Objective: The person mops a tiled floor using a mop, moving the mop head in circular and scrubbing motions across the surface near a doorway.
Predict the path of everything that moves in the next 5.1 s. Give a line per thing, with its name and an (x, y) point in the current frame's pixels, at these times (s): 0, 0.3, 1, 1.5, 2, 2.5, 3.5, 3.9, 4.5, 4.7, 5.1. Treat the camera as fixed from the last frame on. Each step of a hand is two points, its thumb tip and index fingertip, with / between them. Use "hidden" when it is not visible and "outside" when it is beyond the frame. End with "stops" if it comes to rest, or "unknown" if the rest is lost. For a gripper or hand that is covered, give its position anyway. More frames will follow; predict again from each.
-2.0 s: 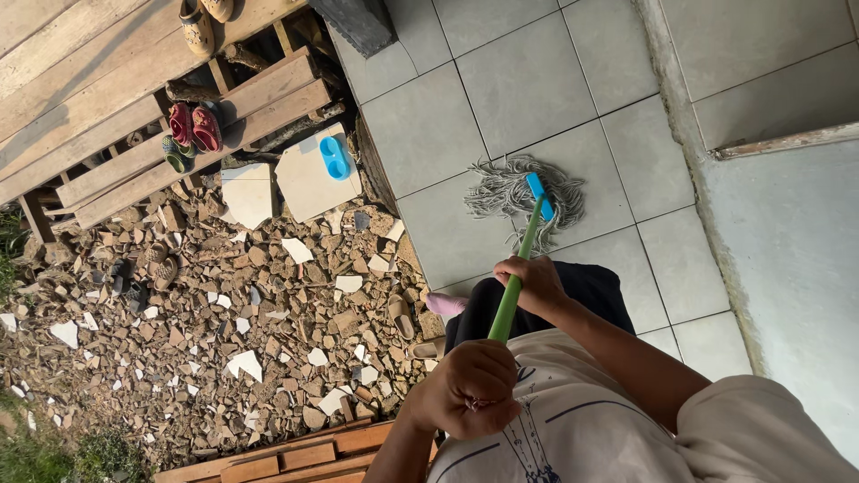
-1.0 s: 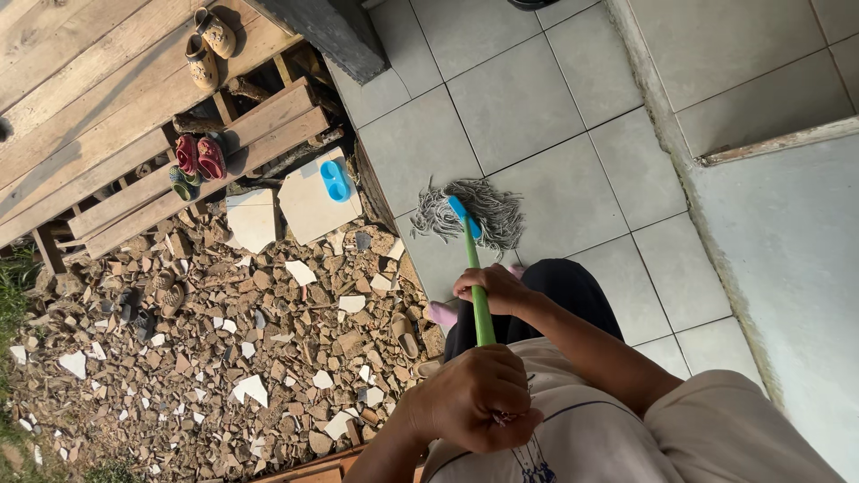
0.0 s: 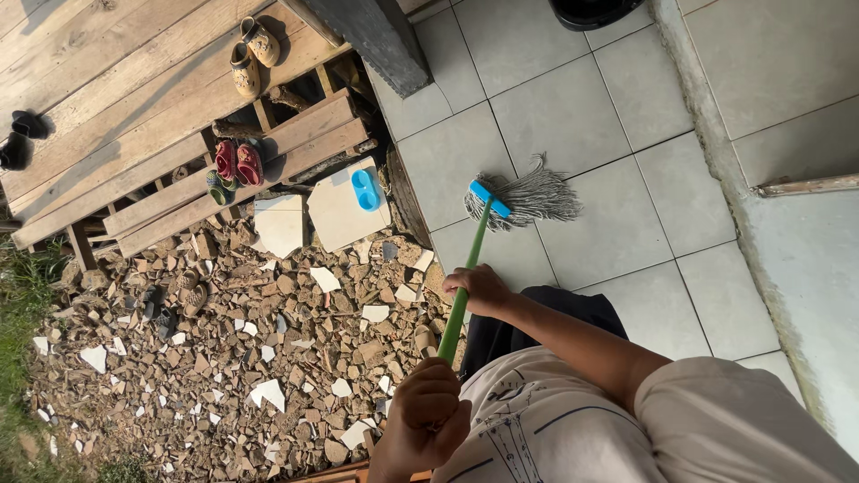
string mop with green handle and blue head: (478, 239) (457, 219) (508, 171) (410, 173) (568, 101) (420, 172) (460, 127) (476, 94) (537, 141) (461, 154) (374, 192)
left hand: (468, 406)/(439, 423) (421, 378)/(403, 384) (410, 292)/(393, 307) (422, 338)/(383, 342) (521, 236)/(490, 242) (468, 314)/(438, 323) (492, 271)/(472, 283) (482, 228)/(455, 240) (468, 255)/(439, 263) (400, 286)/(368, 296) (331, 333)/(296, 332)
right hand: (451, 293)/(450, 292) (443, 280)/(441, 280) (474, 230)/(470, 228) (412, 247)/(411, 247) (540, 168)/(537, 166) (427, 241)/(427, 242) (473, 193)/(466, 192) (482, 163)/(476, 163) (512, 207)/(509, 206) (448, 223)/(446, 223) (385, 253)/(384, 252)

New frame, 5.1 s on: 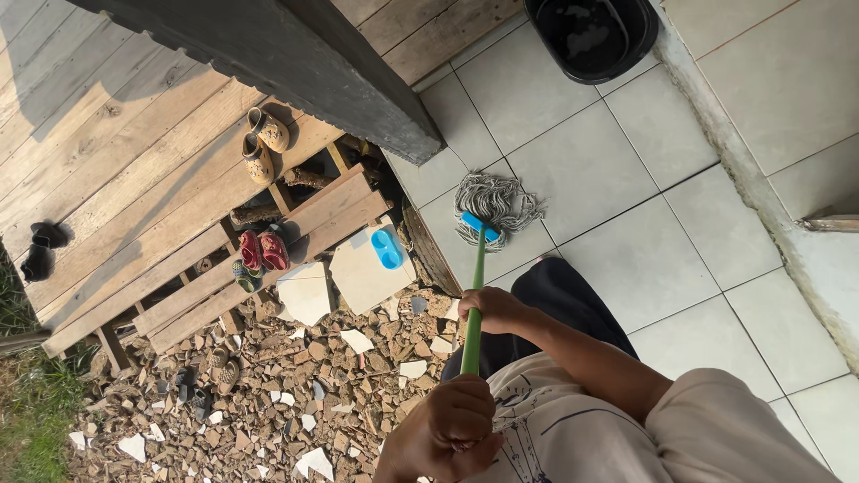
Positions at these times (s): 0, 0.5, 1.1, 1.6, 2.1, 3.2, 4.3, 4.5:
string mop with green handle and blue head: (479, 266) (599, 180) (525, 253) (533, 186) (535, 276) (528, 313) (785, 446) (799, 434)
left hand: (499, 441)/(460, 441) (568, 311)/(541, 319) (554, 404)/(514, 410) (562, 328)/(546, 348) (591, 365)/(571, 379) (558, 448)/(527, 454) outside/(714, 480) (720, 473)/(698, 468)
right hand: (470, 317)/(469, 316) (562, 237)/(556, 233) (516, 306)/(510, 309) (517, 246)/(508, 234) (513, 310)/(508, 296) (499, 328)/(500, 323) (690, 393)/(692, 391) (693, 381)/(693, 378)

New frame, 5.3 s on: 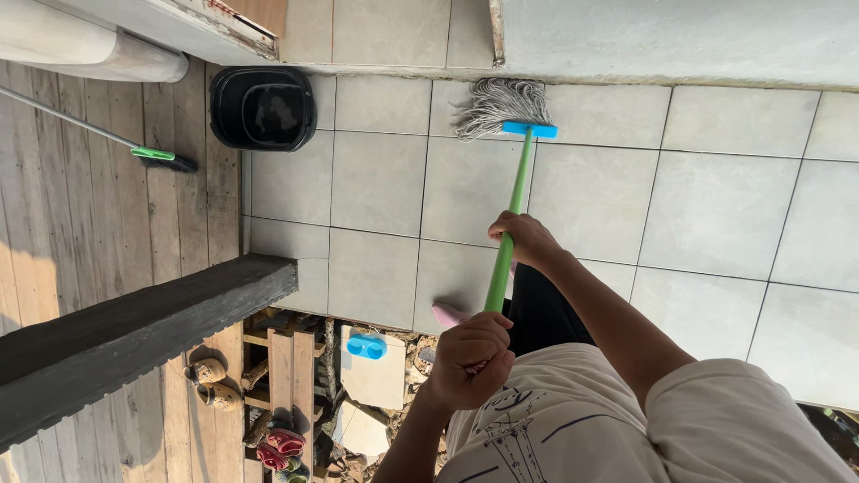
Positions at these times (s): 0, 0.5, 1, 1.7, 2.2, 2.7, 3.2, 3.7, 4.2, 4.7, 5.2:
string mop with green handle and blue head: (518, 188) (659, 184) (517, 232) (832, 229) outside outside outside outside outside outside outside
left hand: (507, 353)/(490, 369) (580, 294)/(548, 295) (433, 352)/(408, 342) (798, 307)/(770, 283) outside outside outside outside outside outside outside
right hand: (501, 238)/(496, 240) (598, 226)/(596, 217) (457, 263)/(457, 258) (703, 235)/(708, 235) (851, 265)/outside (731, 230)/(738, 240) (827, 305)/(831, 315) (844, 359)/(856, 364) (778, 317)/(783, 313) (815, 322)/(829, 317) (717, 259)/(722, 252)

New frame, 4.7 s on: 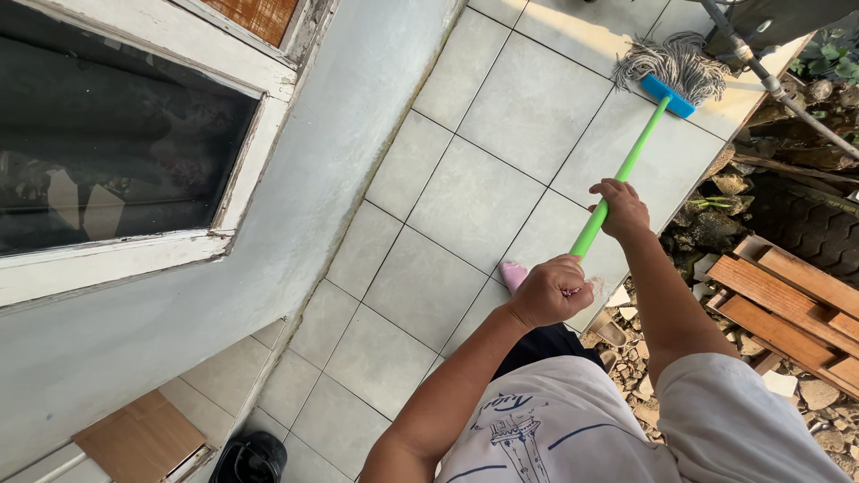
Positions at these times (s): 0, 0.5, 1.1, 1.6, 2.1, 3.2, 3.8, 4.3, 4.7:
string mop with green handle and blue head: (635, 153) (478, 259) (614, 95) (470, 210) (436, 181) (384, 345) (429, 340) (474, 372) (500, 326)
left hand: (591, 289)/(566, 297) (479, 447)/(437, 454) (601, 210)/(577, 221) (487, 395)/(458, 416) (484, 336)/(455, 359) outside outside outside outside
right hand: (590, 208)/(591, 194) (474, 310)/(469, 307) (599, 155)/(600, 119) (475, 277)/(466, 269) (463, 226)/(457, 223) (411, 369)/(408, 366) (441, 345)/(442, 339) (486, 362)/(487, 357) (499, 335)/(497, 332)

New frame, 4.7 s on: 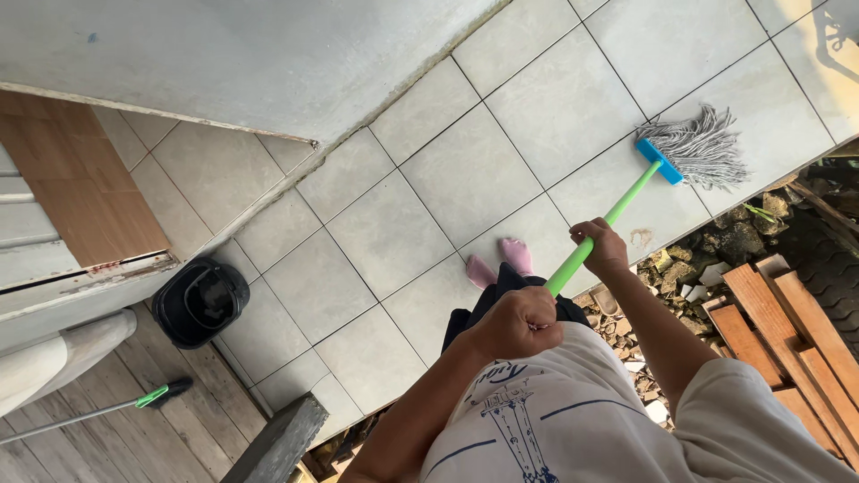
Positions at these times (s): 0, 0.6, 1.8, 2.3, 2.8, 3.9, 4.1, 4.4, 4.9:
string mop with green handle and blue head: (621, 205) (399, 291) (427, 249) (368, 295) (381, 327) (467, 356) (459, 359) (456, 326) (330, 384)
left hand: (555, 328)/(528, 333) (479, 409)/(450, 435) (498, 389)/(487, 424) (415, 454)/(389, 481) outside outside outside outside outside
right hand: (572, 239)/(571, 236) (415, 320)/(415, 319) (444, 276)/(439, 277) (395, 315)/(397, 312) (394, 332)/(400, 325) (460, 348)/(464, 343) (460, 350)/(462, 345) (456, 327)/(459, 324) (362, 405)/(361, 404)

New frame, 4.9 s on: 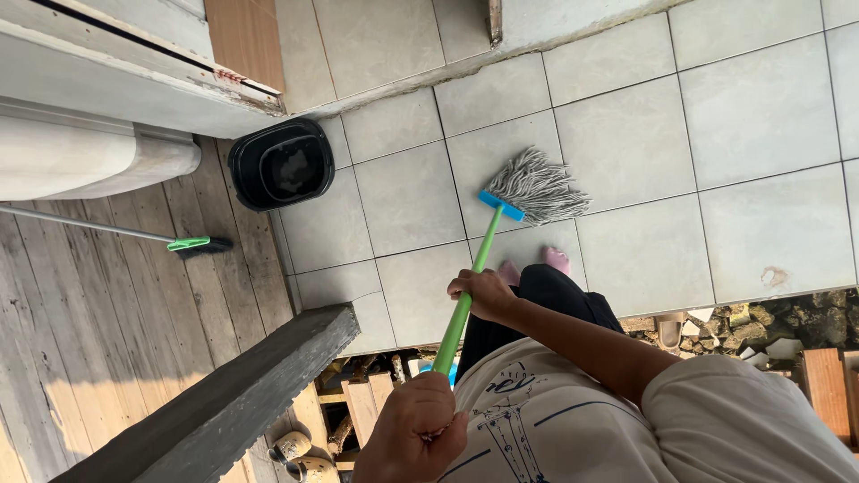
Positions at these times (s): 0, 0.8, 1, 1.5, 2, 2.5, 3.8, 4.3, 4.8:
string mop with green handle and blue head: (483, 252) (604, 213) (623, 213) (436, 298) outside (392, 481) outside (385, 471) outside
left hand: (464, 416)/(426, 429) (621, 369)/(587, 375) (602, 349)/(571, 362) (516, 472)/outside outside outside outside outside outside
right hand: (458, 297)/(457, 295) (586, 238)/(588, 234) (595, 234)/(595, 231) (462, 322)/(460, 322) outside (452, 469)/(452, 468) outside (453, 465)/(453, 464) outside

